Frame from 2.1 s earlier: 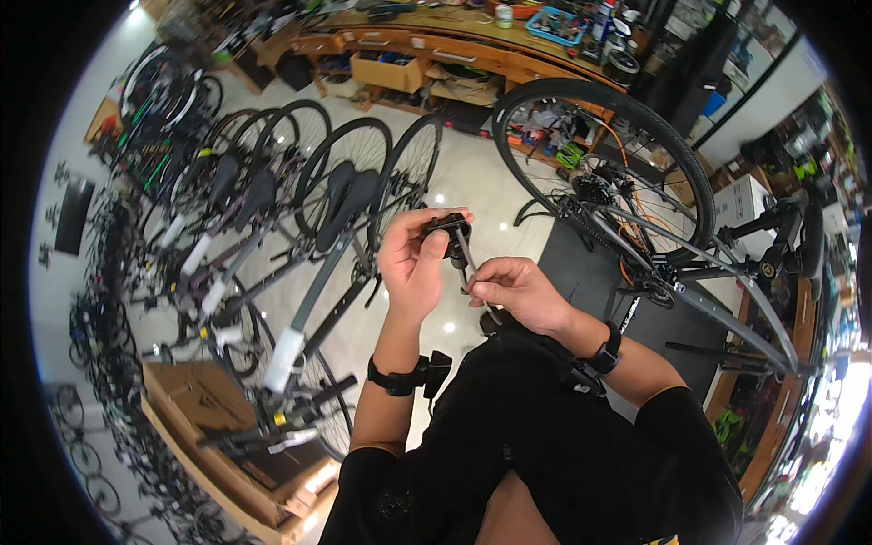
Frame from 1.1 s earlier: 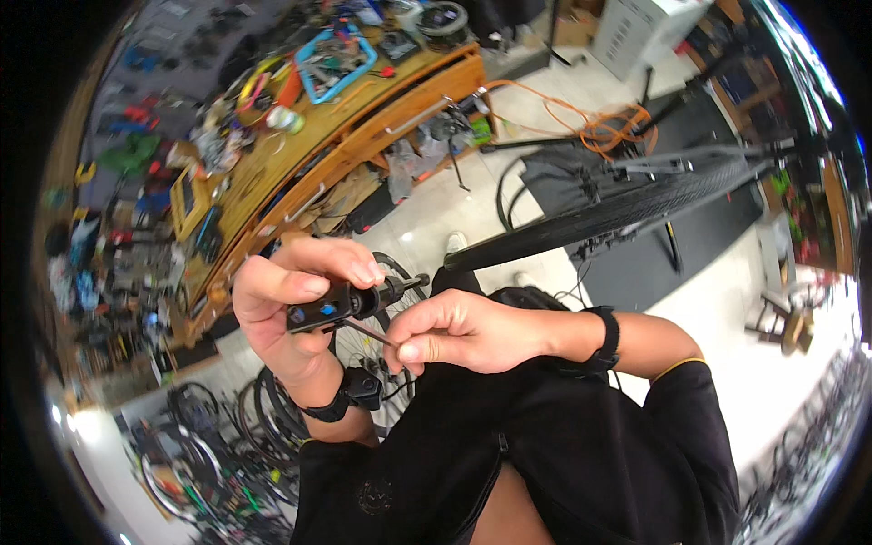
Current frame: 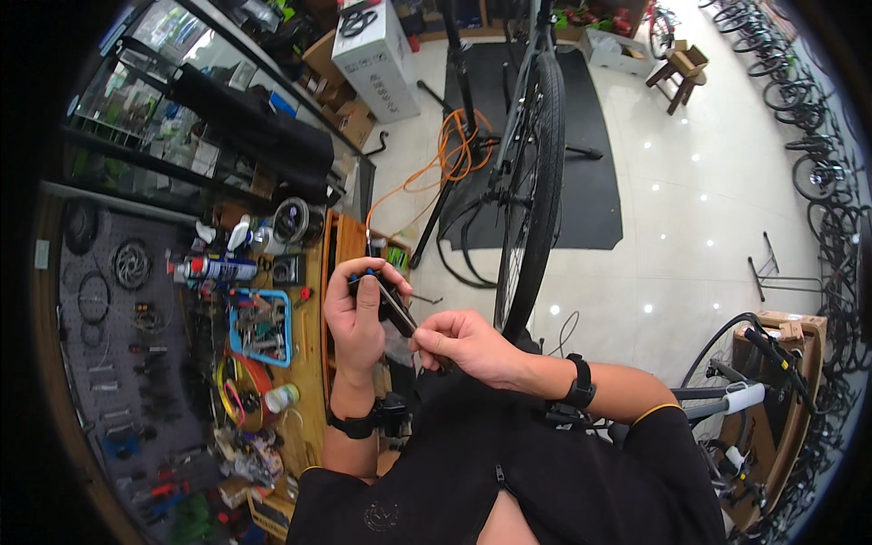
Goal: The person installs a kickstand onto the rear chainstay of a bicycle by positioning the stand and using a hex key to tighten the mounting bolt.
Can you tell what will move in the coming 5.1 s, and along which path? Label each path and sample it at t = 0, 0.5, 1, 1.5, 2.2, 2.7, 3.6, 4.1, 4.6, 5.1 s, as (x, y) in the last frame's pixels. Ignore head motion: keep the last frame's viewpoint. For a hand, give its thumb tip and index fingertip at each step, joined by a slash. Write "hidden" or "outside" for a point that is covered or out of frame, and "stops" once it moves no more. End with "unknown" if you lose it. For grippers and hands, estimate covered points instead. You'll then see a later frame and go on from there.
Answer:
black kickstand: (398, 316) (321, 296) (331, 248) (351, 196) (393, 127) (379, 134) (464, 74) (508, 39) (539, 68) (560, 124)
silver hex key: (399, 308) (326, 290) (335, 244) (350, 181) (402, 128) (387, 130) (471, 73) (518, 44) (550, 76) (561, 148)
gray bicycle with disc brakes: (529, 123) (529, 123) (537, 106) (531, 107) (538, 95) (542, 83) (550, 65) (554, 56) (549, 58) (549, 76)
left hand: (369, 277)/(381, 264) (298, 237)/(314, 232) (309, 188)/(326, 186) (321, 129)/(335, 127) (390, 73)/(402, 75) (366, 82)/(376, 82) (445, 41)/(452, 41) (502, 13)/(505, 15) (548, 55)/(552, 57) (568, 121)/(571, 120)
right hand: (418, 333)/(415, 350) (352, 315)/(357, 307) (535, 249)/(545, 248) (545, 208)/(553, 204) (582, 149)/(588, 154) (651, 106)/(656, 119) (686, 58)/(700, 69) (689, 58)/(703, 55) (705, 82)/(717, 71) (557, 161)/(561, 159)

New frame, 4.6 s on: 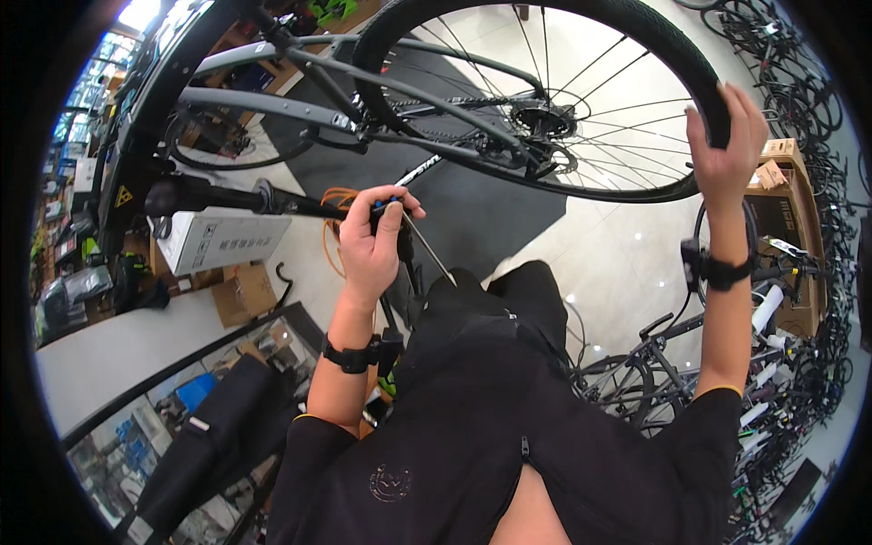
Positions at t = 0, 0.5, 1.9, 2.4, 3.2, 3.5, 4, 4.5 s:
black kickstand: (403, 245) (464, 226) (490, 193) (495, 192) (501, 188) (502, 190) (508, 208) (502, 208)
silver hex key: (429, 249) (479, 235) (486, 176) (485, 173) (483, 175) (483, 178) (500, 194) (496, 196)
gray bicycle with disc brakes: (381, 125) (412, 134) stops
left hand: (397, 203)/(404, 194) (471, 216)/(473, 208) (488, 168)/(477, 171) (492, 170)/(483, 169) (494, 172)/(492, 174) (493, 176)/(494, 175) (495, 196)/(496, 195) (502, 200)/(501, 196)
right hand: (696, 103)/(723, 84) (484, 257)/(488, 250) (499, 184)/(497, 198) (499, 180)/(496, 195) (493, 191)/(494, 192) (495, 192)/(495, 195) (495, 214)/(509, 193) (494, 220)/(489, 202)

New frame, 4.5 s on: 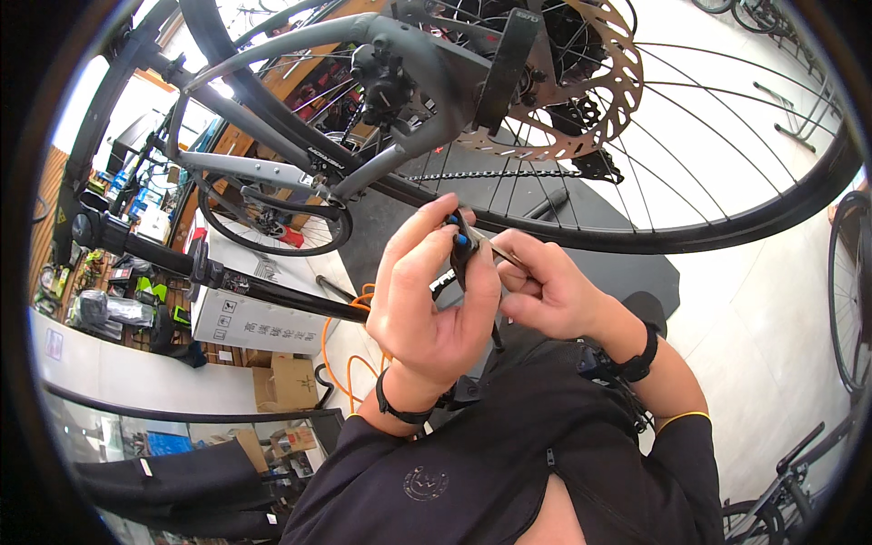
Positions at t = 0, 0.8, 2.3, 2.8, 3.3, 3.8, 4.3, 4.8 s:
black kickstand: (470, 262) (500, 272) (459, 250) (466, 240) (469, 244) (477, 250) (465, 255) (464, 255)
silver hex key: (499, 252) (498, 242) (502, 245) (499, 226) (503, 213) (514, 216) (514, 206) (520, 205)
left hand: (475, 243)/(444, 221) (476, 228)/(452, 214) (420, 185)/(455, 174) (425, 168)/(463, 155) (416, 161)/(458, 148) (413, 169)/(465, 158) (411, 180)/(450, 164) (416, 181)/(452, 163)
right hand: (498, 309)/(485, 268) (481, 289)/(490, 214) (490, 264)/(468, 222) (510, 247)/(493, 221) (520, 237)/(505, 211) (535, 240)/(534, 230) (555, 244)/(554, 235) (568, 244)/(567, 235)

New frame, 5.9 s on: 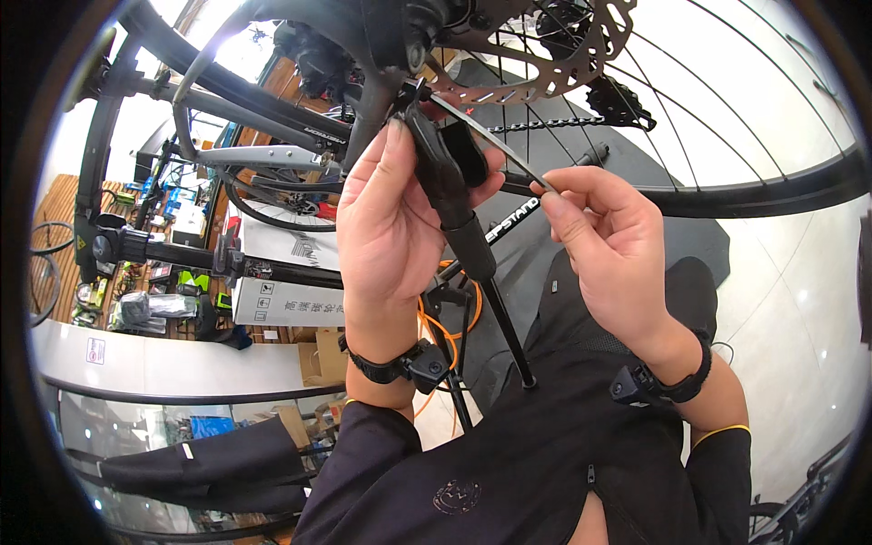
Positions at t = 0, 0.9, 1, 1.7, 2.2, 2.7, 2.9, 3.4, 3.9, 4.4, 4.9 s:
silver hex key: (499, 144) (505, 131) (506, 134) (523, 155) (530, 167) (539, 157) (541, 152) (530, 153) (488, 131) (478, 135) (470, 139)
left hand: (377, 133)/(433, 107) (373, 136)/(431, 108) (373, 136)/(433, 107) (386, 122)/(440, 107) (389, 126)/(444, 99) (390, 126)/(441, 115) (391, 125)/(442, 104) (390, 125)/(440, 111) (372, 145)/(428, 111) (364, 151)/(421, 107) (364, 152)/(416, 104)
right hand: (550, 202)/(544, 189) (547, 176)/(548, 180) (545, 177)/(547, 183) (548, 149)/(556, 202) (544, 183)/(544, 208) (547, 172)/(552, 179) (561, 159)/(560, 192) (554, 150)/(558, 199) (535, 166)/(547, 171) (524, 157)/(545, 182) (525, 167)/(517, 195)

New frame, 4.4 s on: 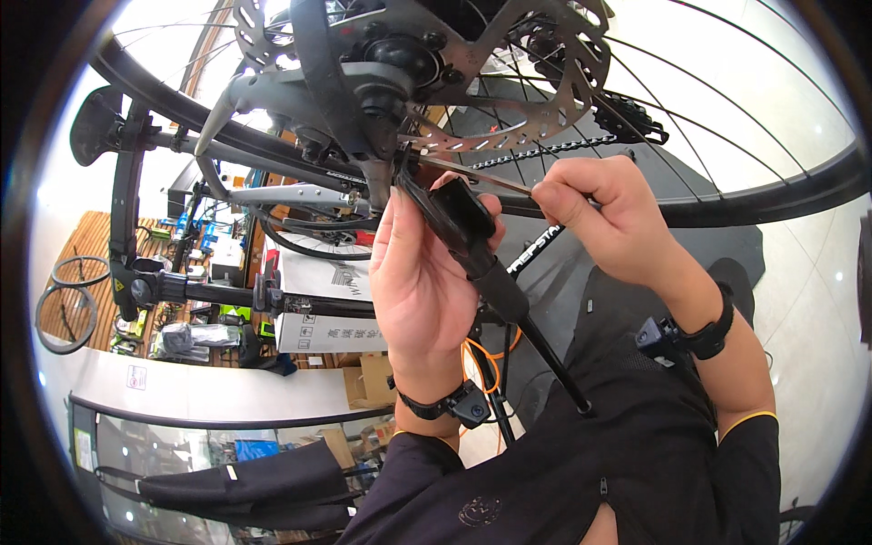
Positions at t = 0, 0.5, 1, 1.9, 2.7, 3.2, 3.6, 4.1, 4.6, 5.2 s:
black kickstand: (480, 264) (483, 259) (487, 245) stops
silver hex key: (485, 177) (477, 184) (475, 187) (484, 188) (484, 187) (487, 192) (485, 187) (501, 194) stops
left hand: (377, 208)/(424, 159) (376, 209)/(420, 154) (379, 207)/(416, 152) (384, 211)/(419, 157) (381, 206)/(418, 158) (383, 207)/(416, 160) (382, 205)/(422, 163) (412, 211)/(451, 186) (409, 216)/(464, 189) (415, 217)/(459, 196)
right hand: (532, 196)/(558, 217) (534, 207)/(529, 235) (534, 202)/(536, 235) (543, 215)/(566, 221) (539, 211)/(559, 223) (540, 212)/(563, 220) (530, 211)/(559, 219) (523, 209)/(530, 210) (529, 205)/(540, 209) (513, 191)/(523, 223)

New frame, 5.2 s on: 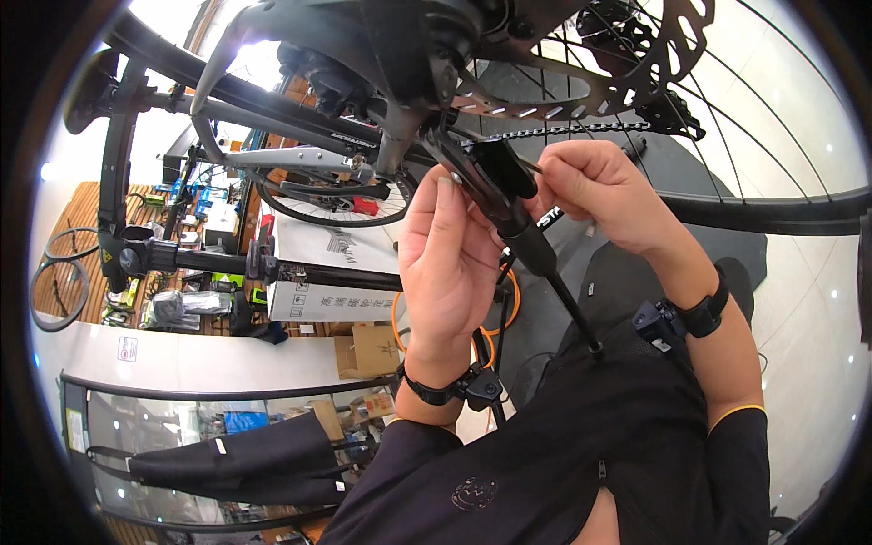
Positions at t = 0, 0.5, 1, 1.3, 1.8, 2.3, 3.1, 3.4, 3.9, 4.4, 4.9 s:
silver hex key: (533, 166) (550, 173) (579, 185) (600, 184) (609, 206) (602, 195) (574, 171) (578, 170) (612, 195) (611, 188) (607, 186)
left hand: (434, 187)/(485, 167) (517, 204)/(524, 179) (541, 169)/(547, 150) (544, 157)/(538, 154) (581, 175)/(590, 164) (587, 183)/(587, 158) (598, 184)/(597, 170) (605, 185)/(600, 171) (597, 179)/(600, 168) (602, 195)/(611, 182) (607, 196)/(617, 188)
right hand: (542, 168)/(548, 203) (542, 184)/(546, 182) (568, 185)/(561, 167) (615, 206)/(601, 201) (653, 189)/(608, 190) (629, 198)/(613, 216) (643, 171)/(630, 217) (640, 206)/(638, 193) (643, 191)/(642, 251) (661, 180)/(634, 217) (628, 207)/(630, 180)

